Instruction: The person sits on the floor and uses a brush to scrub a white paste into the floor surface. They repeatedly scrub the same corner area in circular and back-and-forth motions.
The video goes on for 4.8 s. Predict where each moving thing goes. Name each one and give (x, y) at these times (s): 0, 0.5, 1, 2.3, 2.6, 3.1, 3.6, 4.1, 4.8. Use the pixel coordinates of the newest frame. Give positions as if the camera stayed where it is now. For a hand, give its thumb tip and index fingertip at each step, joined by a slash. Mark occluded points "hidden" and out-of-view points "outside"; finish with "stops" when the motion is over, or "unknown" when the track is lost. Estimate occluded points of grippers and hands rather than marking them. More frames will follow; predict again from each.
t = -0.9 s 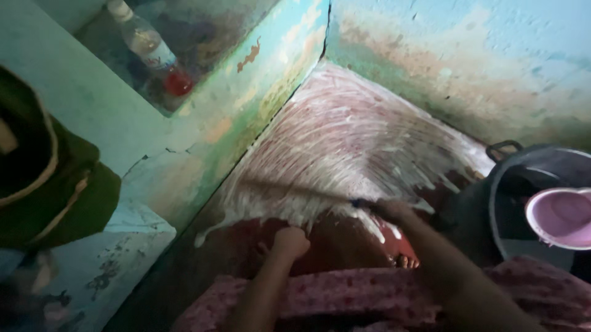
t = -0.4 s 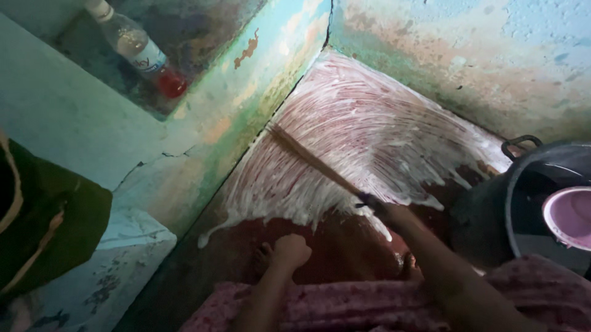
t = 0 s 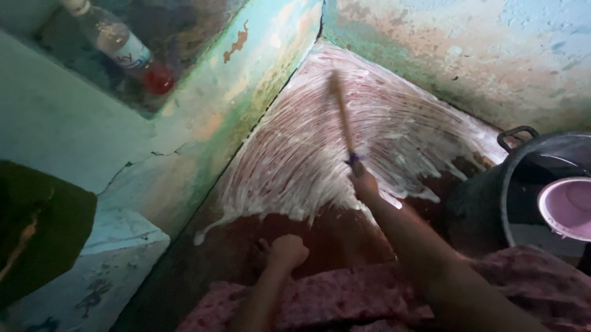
brown stick broom brush: (346, 131) (408, 162) (387, 167) (416, 215) (371, 249) (393, 257) (412, 249) (444, 216) (412, 188)
left hand: (302, 249)/(297, 250) (303, 247)/(299, 248) (311, 243)/(306, 238) (315, 243)/(307, 239) (316, 246)/(305, 240) (313, 249)/(304, 240) (315, 238)/(307, 231) (317, 235)/(312, 230) (330, 232)/(316, 233)
right hand: (349, 176)/(355, 165) (378, 202)/(391, 205) (393, 221)/(398, 211) (427, 276)/(419, 253) (414, 272)/(406, 256) (445, 292)/(441, 282) (468, 299)/(453, 274) (444, 265)/(431, 241) (405, 240)/(402, 223)

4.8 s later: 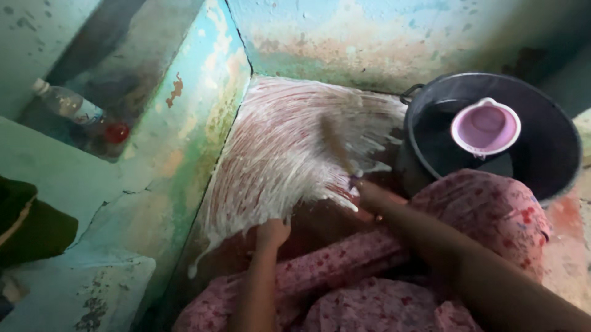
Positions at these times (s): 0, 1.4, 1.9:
brown stick broom brush: (343, 158) (320, 138) (340, 134)
left hand: (290, 219)/(281, 226) (275, 236)/(271, 241) (276, 246)/(274, 252)
right hand: (355, 202)/(348, 189) (344, 182)/(336, 165) (317, 170)/(323, 153)

